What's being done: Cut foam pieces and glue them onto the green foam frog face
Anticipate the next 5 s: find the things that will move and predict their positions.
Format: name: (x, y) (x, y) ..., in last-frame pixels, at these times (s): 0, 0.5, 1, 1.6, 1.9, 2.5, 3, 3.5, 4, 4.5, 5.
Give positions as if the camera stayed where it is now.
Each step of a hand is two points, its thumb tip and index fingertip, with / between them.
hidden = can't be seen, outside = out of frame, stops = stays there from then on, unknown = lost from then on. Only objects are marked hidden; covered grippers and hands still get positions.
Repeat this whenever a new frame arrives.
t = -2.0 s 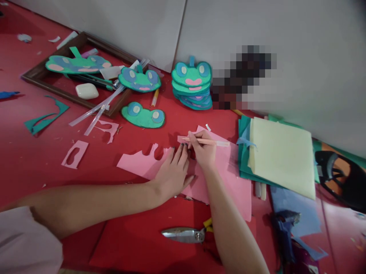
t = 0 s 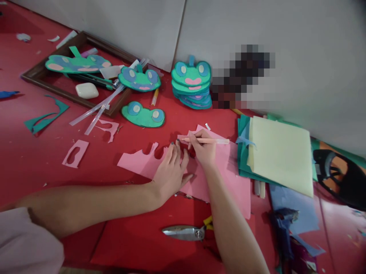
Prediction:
peach pen: (205, 140) (205, 141) (209, 140) (211, 140) (209, 141) (210, 141) (217, 139) (217, 139) (218, 139) (215, 141) (211, 141)
right hand: (191, 132)/(192, 142) (191, 133)/(192, 142) (194, 132)/(197, 144) (196, 131)/(199, 143) (194, 132)/(196, 144) (197, 133)/(199, 144) (204, 133)/(206, 142) (204, 132)/(206, 142) (205, 132)/(206, 141) (203, 130)/(204, 142) (198, 131)/(199, 143)

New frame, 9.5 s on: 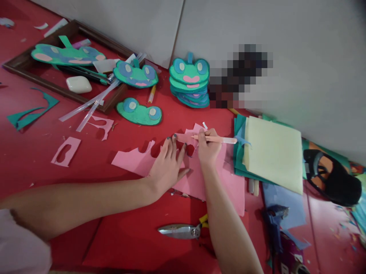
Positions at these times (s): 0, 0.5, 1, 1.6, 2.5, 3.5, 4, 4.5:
peach pen: (214, 139) (211, 141) (208, 140) (204, 141) (201, 141) (204, 141) (212, 141) (206, 141)
right hand: (202, 129)/(203, 141) (199, 129)/(199, 141) (194, 130)/(196, 142) (189, 131)/(189, 140) (186, 132)/(187, 141) (191, 131)/(192, 141) (201, 129)/(202, 142) (193, 131)/(195, 142)

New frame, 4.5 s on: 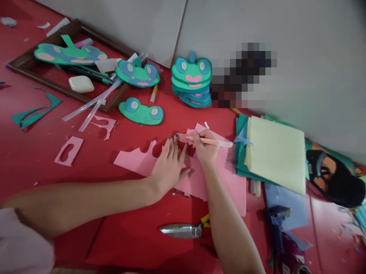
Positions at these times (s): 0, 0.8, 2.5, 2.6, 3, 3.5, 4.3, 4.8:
peach pen: (209, 141) (210, 142) (188, 125) (179, 116) stops
scissors with red and yellow handles: (197, 231) (197, 231) (197, 231) (197, 231) (197, 231) (197, 231) (204, 228) (228, 206)
left hand: (190, 168)/(185, 144) (190, 168)/(185, 143) (181, 157)/(179, 145) (178, 152)/(176, 145) (171, 148)/(172, 146) (172, 148)/(171, 143) (178, 128)/(175, 133) (179, 130)/(178, 133)
right hand: (195, 131)/(196, 142) (196, 131)/(199, 143) (199, 131)/(197, 124) unknown

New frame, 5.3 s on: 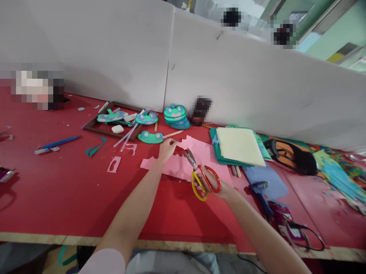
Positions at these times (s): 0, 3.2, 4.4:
scissors with red and yellow handles: (196, 168) hidden (202, 149)

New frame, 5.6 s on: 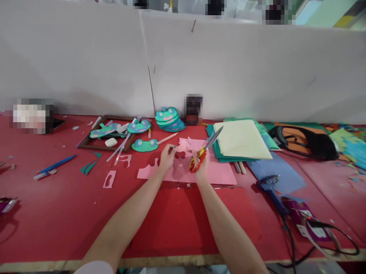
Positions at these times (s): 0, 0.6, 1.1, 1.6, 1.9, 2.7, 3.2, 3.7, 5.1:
scissors with red and yellow handles: (206, 149) (213, 150) (208, 149) (191, 152) (185, 155) stops
large pink foam sheet: (187, 167) (192, 153) stops
small pink foam piece: (185, 145) (190, 148) (188, 150) (180, 129) (177, 123) (181, 127) (181, 127) (180, 127) (178, 126)
left hand: (175, 147)/(175, 150) (186, 153)/(183, 156) (184, 150)/(181, 153) (178, 131)/(177, 136) (176, 128)/(176, 129) (179, 131)/(179, 135) (179, 131)/(175, 137) (179, 131)/(176, 137) (176, 130)/(169, 137)
right hand: (192, 150)/(194, 155) (195, 149)/(200, 153) (192, 148)/(196, 153) (185, 156)/(183, 158) (179, 160)/(179, 163) (182, 158)/(180, 163) (183, 157)/(182, 164) (182, 158)/(183, 166) (181, 160)/(183, 168)

